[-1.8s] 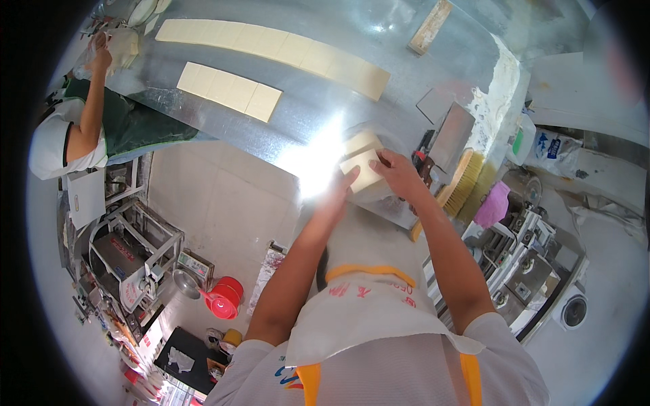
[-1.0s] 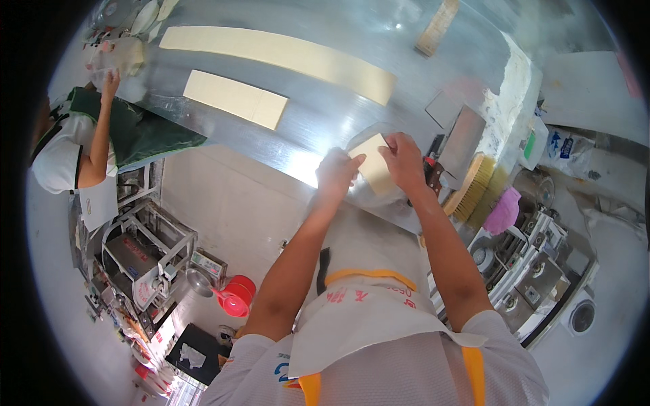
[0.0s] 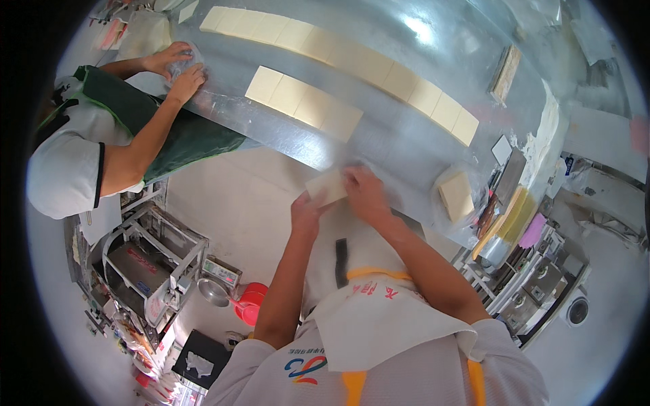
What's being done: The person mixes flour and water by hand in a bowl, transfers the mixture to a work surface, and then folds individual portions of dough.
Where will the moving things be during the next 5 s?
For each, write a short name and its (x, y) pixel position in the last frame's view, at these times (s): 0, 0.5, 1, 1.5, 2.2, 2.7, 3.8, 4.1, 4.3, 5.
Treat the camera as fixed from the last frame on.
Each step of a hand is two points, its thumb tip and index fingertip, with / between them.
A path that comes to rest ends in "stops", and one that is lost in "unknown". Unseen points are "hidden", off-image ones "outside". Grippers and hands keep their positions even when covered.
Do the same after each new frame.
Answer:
stack of square dough wrappers: (452, 185) (452, 185) (452, 185) (452, 185) (452, 185) (452, 185) (469, 194) (488, 200) (507, 193) hidden
stack of square dough wrappers: (327, 188) (314, 175) (405, 203) (470, 204) (461, 227) (460, 211) (476, 214) (494, 216) (512, 210) hidden
clear plastic bag: (453, 201) (453, 201) (453, 201) (453, 201) (453, 201) (453, 201) (458, 207) (479, 210) (494, 209) (542, 123)
left hand: (323, 189)/(324, 184) (310, 172)/(302, 172) (401, 198)/(396, 194) (375, 216)/(372, 221) (459, 224)/(461, 217) (456, 213)/(447, 217) (448, 175)/(443, 178) (474, 180)/(467, 182) (499, 179)/(492, 177) (549, 140)/(548, 133)
right hand: (349, 181)/(349, 173) (399, 188)/(395, 187) (432, 175)/(392, 181) (473, 203)/(475, 191) (467, 223)/(468, 220) (464, 206)/(463, 198) (483, 247)/(480, 242) (510, 242)/(506, 236) (536, 232)/(529, 233) (570, 113)/(569, 114)

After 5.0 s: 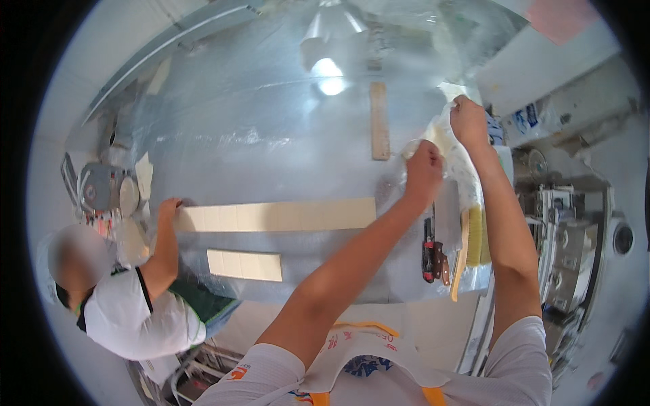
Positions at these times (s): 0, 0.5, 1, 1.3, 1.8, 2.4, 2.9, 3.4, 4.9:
clear plastic bag: (333, 36) (330, 39) (332, 55) (324, 231) (290, 320) (267, 333) (270, 328) (316, 320) (366, 290)
left hand: (442, 161)/(436, 157) (336, 297)/(334, 296) (331, 287)/(329, 284) (317, 217)/(318, 212) (279, 294)/(288, 294) (250, 307)/(255, 304) (258, 307)/(251, 302) (306, 301)/(308, 303) (329, 274)/(328, 276)
right hand: (453, 105)/(455, 105) (306, 74)/(309, 70) (318, 121)/(334, 115) (326, 240)/(333, 239) (309, 289)/(303, 270) (286, 300)/(290, 294) (297, 310)/(301, 305) (332, 316)/(339, 316) (399, 286)/(397, 283)

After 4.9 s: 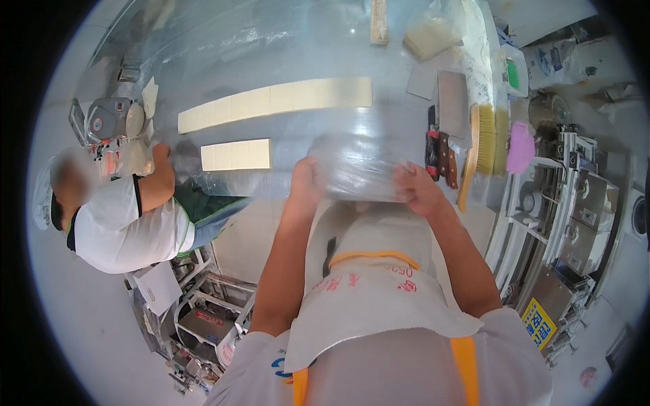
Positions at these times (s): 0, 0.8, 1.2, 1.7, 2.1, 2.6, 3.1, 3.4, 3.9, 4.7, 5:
clear plastic bag: (357, 171) (352, 160) (361, 147) (346, 151) stops
stack of square dough wrappers: (259, 153) (259, 153) (259, 153) (263, 150) (274, 199) (245, 195) (304, 197) (386, 166) (339, 195) (331, 145) (332, 144)
left hand: (320, 153)/(318, 155) (338, 149)/(323, 145) (345, 157)/(349, 146) (278, 208)/(281, 207) (275, 202)/(279, 196) (239, 200)/(237, 207) (299, 194)/(301, 195) (336, 167)/(329, 178) (309, 166)/(340, 167) (332, 148)/(328, 154) (301, 188)/(301, 191)
right hand: (398, 175)/(397, 173) (363, 169)/(357, 148) (372, 157)/(370, 139) (264, 143)/(265, 137) (277, 188)/(275, 181) (304, 177)/(303, 176) (313, 193)/(305, 189) (395, 169)/(394, 163) (352, 190)/(349, 180) (340, 136)/(342, 128) (292, 142)/(293, 134)

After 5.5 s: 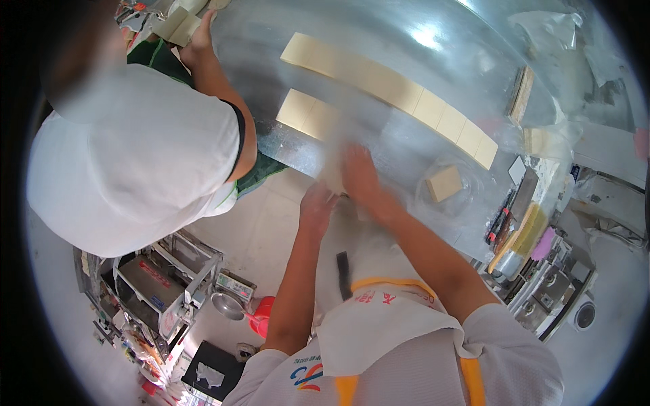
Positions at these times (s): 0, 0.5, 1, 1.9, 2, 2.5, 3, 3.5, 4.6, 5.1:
stack of square dough wrappers: (335, 175) (326, 187) (418, 219) (508, 201) (509, 204) (459, 234) (455, 209) hidden (455, 205) (455, 205)
stack of square dough wrappers: (320, 121) (320, 121) (320, 121) (320, 121) (320, 121) (320, 121) (320, 121) (320, 121) (339, 179) (392, 171)
left hand: (323, 187)/(325, 184) (312, 183)/(312, 179) (405, 208)/(397, 198) (453, 237)/(452, 229) (461, 240)/(460, 230) (446, 197)/(473, 202) (451, 207)/(448, 207) (421, 212)/(411, 218) (332, 182)/(337, 172) (402, 175)/(403, 170)
right hand: (342, 162)/(342, 152) (396, 190)/(392, 188) (432, 192)/(406, 191) (510, 197)/(515, 190) (507, 201)/(512, 193) (466, 230)/(469, 220) (458, 205)/(456, 199) (438, 179)/(438, 172) (398, 195)/(394, 192) (459, 217)/(453, 215)

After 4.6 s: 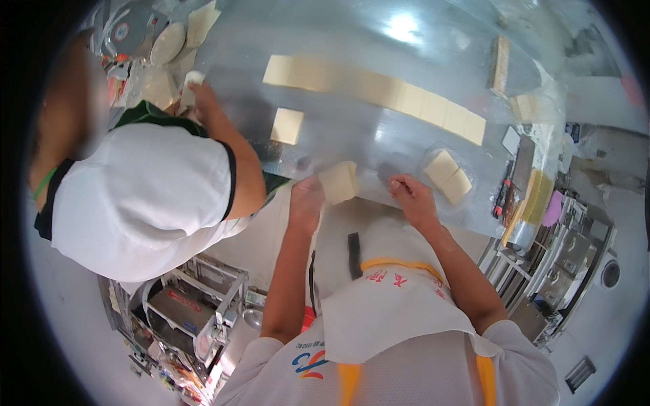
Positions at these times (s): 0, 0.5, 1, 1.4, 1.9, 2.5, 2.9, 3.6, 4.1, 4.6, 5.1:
stack of square dough wrappers: (338, 183) (393, 169) (443, 209) (470, 212) (490, 190) (525, 213) (559, 241) (489, 210) (443, 175) (440, 170) (443, 169)
left hand: (331, 187)/(334, 177) (392, 168)/(393, 164) (442, 205)/(436, 196) (426, 206)/(427, 208) (440, 214)/(439, 215) (517, 201)/(529, 200) (538, 262)/(550, 230) (448, 196)/(458, 196) (439, 181)/(439, 180) (436, 179)/(432, 192) (306, 207)/(315, 213)
right hand: (395, 187)/(391, 185) (458, 197)/(452, 196) (470, 199)/(451, 196) (480, 205)/(472, 195) (499, 190)/(498, 180) (536, 210)/(532, 199) (556, 226)/(549, 211) (497, 207)/(496, 195) (449, 172)/(448, 166) (449, 158)/(449, 149) (294, 115)/(292, 104)

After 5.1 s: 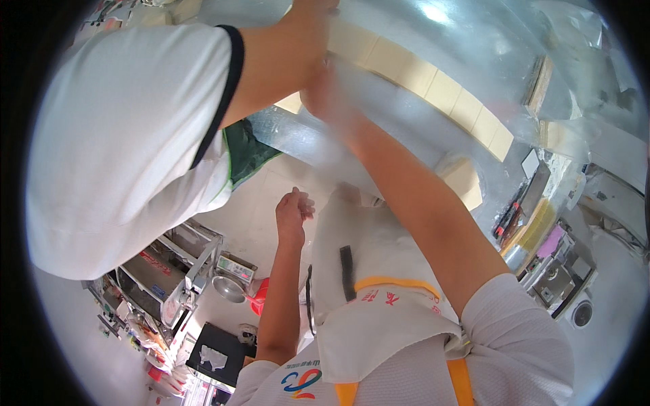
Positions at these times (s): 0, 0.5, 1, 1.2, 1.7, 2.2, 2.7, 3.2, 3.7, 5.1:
clear plastic bag: (460, 185) (460, 185) (460, 185) (460, 185) (460, 185) (460, 185) (460, 185) (460, 185) (461, 188) (506, 216)
stack of square dough wrappers: (291, 103) (308, 172) (338, 169) (362, 166) (448, 217) (530, 209) (481, 233) (458, 200) (454, 192) hidden
left hand: (297, 190)/(306, 197) (298, 178)/(306, 167) (330, 169)/(328, 167) (355, 167)/(347, 178) (435, 214)/(431, 207) (430, 229)/(428, 229) (467, 202)/(489, 208) (460, 203)/(455, 200) (433, 175)/(423, 173) (486, 202)/(485, 190)
right hand: (301, 82)/(300, 69) (317, 164)/(315, 149) (420, 190)/(416, 188) (453, 195)/(447, 192) (480, 209)/(449, 204) (532, 214)/(534, 203) (491, 234)/(490, 222) (467, 198)/(465, 188) (470, 202)/(472, 205) (499, 226)/(509, 216)

